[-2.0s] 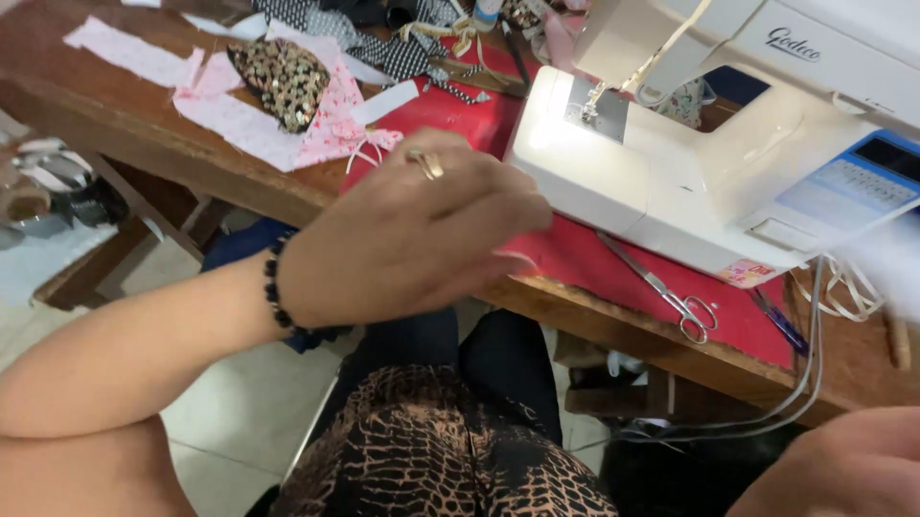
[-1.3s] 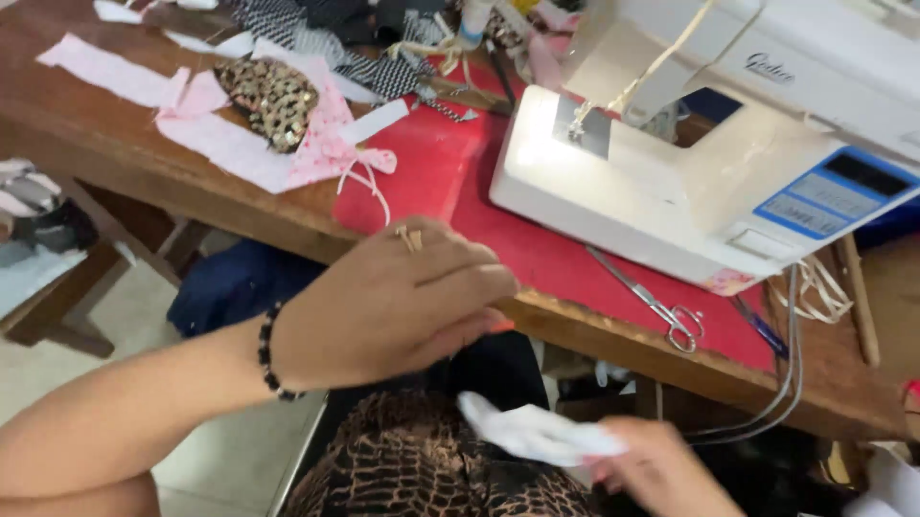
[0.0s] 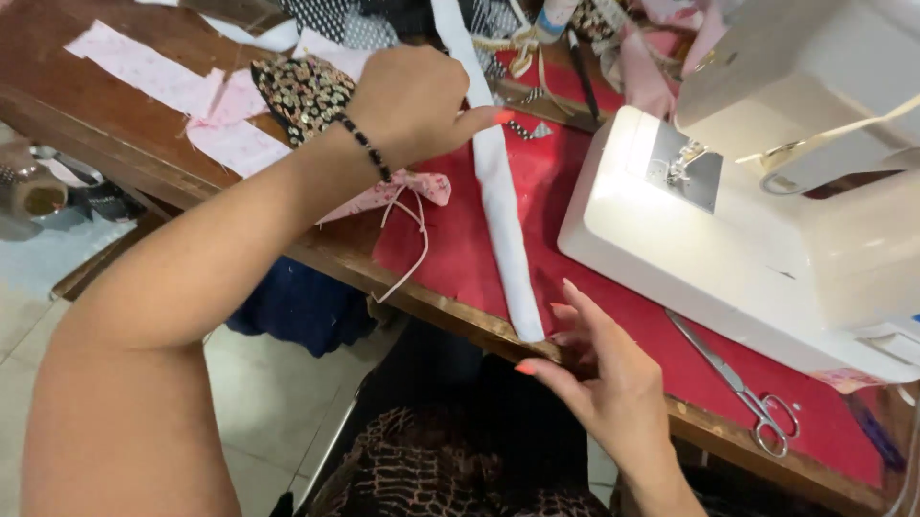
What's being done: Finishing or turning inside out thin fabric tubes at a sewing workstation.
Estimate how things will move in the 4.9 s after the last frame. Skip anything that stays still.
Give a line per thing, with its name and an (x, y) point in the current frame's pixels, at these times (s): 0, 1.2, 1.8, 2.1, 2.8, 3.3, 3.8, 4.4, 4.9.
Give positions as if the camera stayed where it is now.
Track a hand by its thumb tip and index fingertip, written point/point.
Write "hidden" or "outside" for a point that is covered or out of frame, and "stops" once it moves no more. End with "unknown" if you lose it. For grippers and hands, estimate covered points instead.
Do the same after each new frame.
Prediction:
long white fabric tube: (490, 155) (497, 171) (492, 182) (498, 186) (500, 185) (494, 177) (498, 180) (456, 193) (453, 188)
left hand: (513, 110)/(435, 137) (510, 333)/(506, 328) (523, 352)/(508, 350) (525, 351)/(517, 350) (530, 341)/(514, 344) (544, 329)/(528, 341) (537, 347)/(513, 350) (540, 338)/(520, 345) (529, 325)/(524, 313)
right hand: (531, 363)/(570, 288) (541, 335)/(535, 335) (558, 332)/(551, 334) (551, 350)/(554, 347) (572, 346)/(570, 350) (562, 343)/(569, 351) (561, 340)/(562, 351) (577, 341)/(576, 346) (564, 343)/(565, 341)

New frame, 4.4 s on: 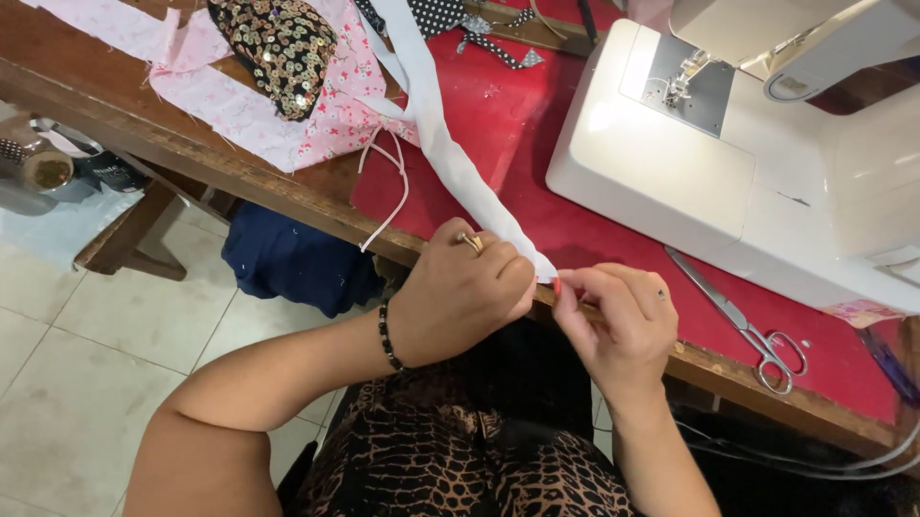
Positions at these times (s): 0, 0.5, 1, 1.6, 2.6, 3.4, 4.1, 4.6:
long white fabric tube: (430, 122) (429, 118) (430, 115) (463, 160) (504, 142) (476, 108) (495, 98) (502, 100)
left hand: (526, 273)/(505, 280) (517, 261)/(511, 249) (503, 254)/(518, 229) (461, 208)/(459, 128) (485, 68)/(484, 74) (531, 280)/(514, 280) (532, 284)/(523, 274) (525, 277)/(530, 268)
right hand: (566, 275)/(564, 280) (554, 279)/(555, 277) (529, 266)/(536, 266) (586, 311)/(591, 315) (565, 328)/(568, 336) (558, 274)/(554, 281) (551, 276)/(552, 274) (567, 268)/(559, 265)

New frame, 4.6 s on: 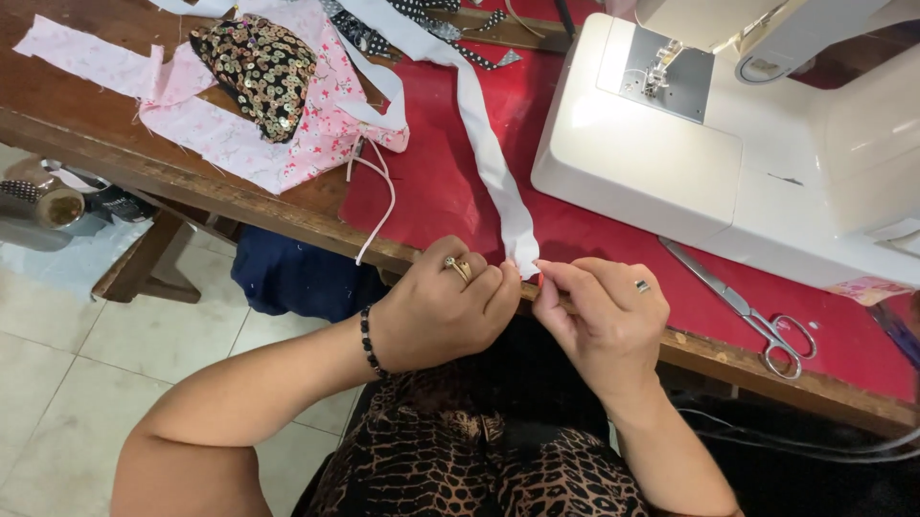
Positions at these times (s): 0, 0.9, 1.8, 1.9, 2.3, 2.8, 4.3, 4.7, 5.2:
long white fabric tube: (473, 109) (472, 111) (469, 111) (470, 113) (472, 111) (469, 110) (474, 115) (480, 102) (485, 128)
left hand: (508, 282)/(514, 273) (484, 280)/(489, 275) (492, 283)/(499, 271) (495, 291)/(504, 276) (507, 284)/(503, 271) (504, 280)/(487, 279) (496, 216)/(524, 204) (506, 215)/(516, 213) (457, 155)/(484, 136)
right hand: (553, 270)/(544, 268) (523, 276)/(518, 282) (530, 279)/(535, 280) (525, 281)/(531, 281) (539, 272)/(531, 276) (542, 282)/(541, 281) (543, 279)/(548, 272) (544, 253)/(546, 250) (575, 288)/(577, 297)

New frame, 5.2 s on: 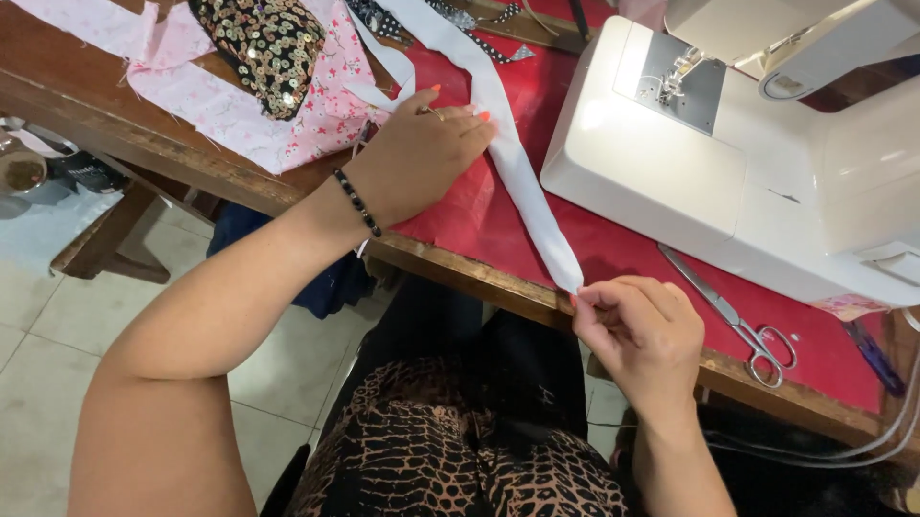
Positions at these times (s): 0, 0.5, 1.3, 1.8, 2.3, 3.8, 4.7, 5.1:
left hand: (465, 148)/(493, 131) (472, 156)/(484, 150) (538, 290)/(519, 294) (540, 293)/(515, 299) (541, 291)/(513, 290) (472, 138)/(496, 112) (525, 294)/(500, 295) (533, 308)/(535, 290)
right hand: (581, 290)/(583, 299) (588, 314)/(595, 312) (568, 288)/(563, 289) (577, 284)/(572, 290) (571, 292)/(568, 294) (571, 322)/(572, 332) (589, 281)/(585, 279) (552, 303)/(551, 299)

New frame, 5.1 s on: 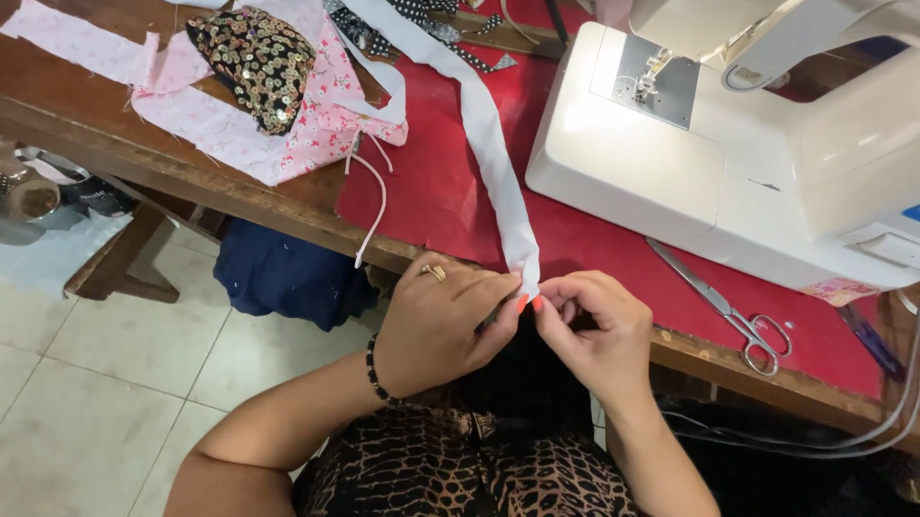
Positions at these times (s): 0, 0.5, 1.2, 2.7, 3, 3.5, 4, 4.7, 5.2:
long white fabric tube: (482, 122) (487, 122) (488, 125) (482, 116) (487, 118) (489, 113) (486, 111) (483, 103) (491, 97)
left hand: (517, 299)/(518, 282) (523, 296)/(526, 290) (526, 293)/(519, 280) (500, 264)/(504, 276) (528, 277)/(533, 276) (510, 275)/(513, 284) (515, 282)/(508, 270) (524, 276)/(513, 276) (472, 156)/(501, 141)
right hand: (539, 296)/(536, 291) (537, 296)/(539, 293) (551, 289)/(549, 296) (555, 284)/(558, 294) (556, 285)/(556, 294) (561, 273)/(560, 285) (538, 278)/(540, 288) (544, 277)/(542, 273) (534, 264)/(539, 263)

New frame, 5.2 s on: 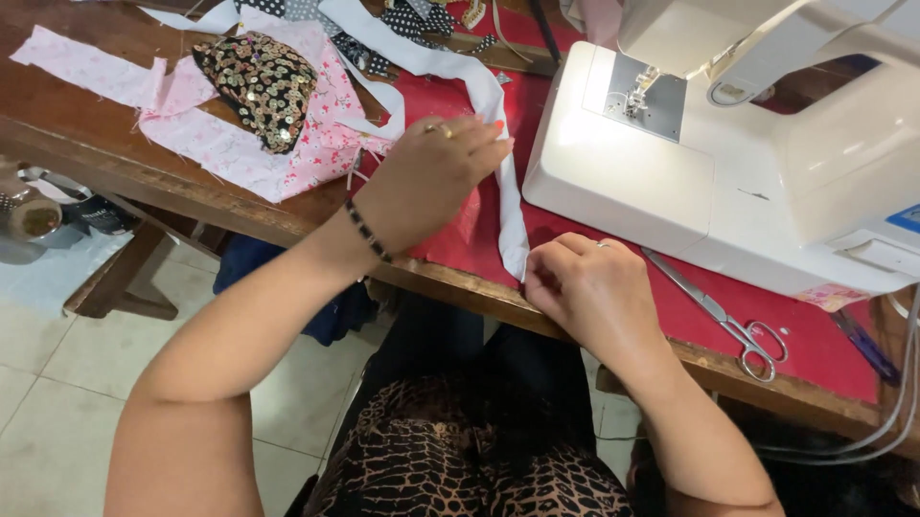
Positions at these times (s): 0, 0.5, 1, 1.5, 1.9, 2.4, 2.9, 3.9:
long white fabric tube: (492, 112) (493, 115) (492, 109) (500, 140) (489, 139) (488, 145) (491, 138) (464, 135)
left hand: (473, 168)/(501, 153) (465, 142)/(494, 137) (475, 144)/(482, 156) (482, 101)/(476, 124) (441, 97)/(460, 99) (528, 314)/(512, 308) (517, 295)/(511, 293) (530, 298)/(539, 291)
right hand: (535, 272)/(540, 271) (549, 296)/(551, 303) (506, 245)/(509, 240) (581, 303)/(578, 295) (587, 307)/(577, 296) (553, 304)/(544, 302) (553, 291)/(546, 298) (553, 300)/(555, 297)

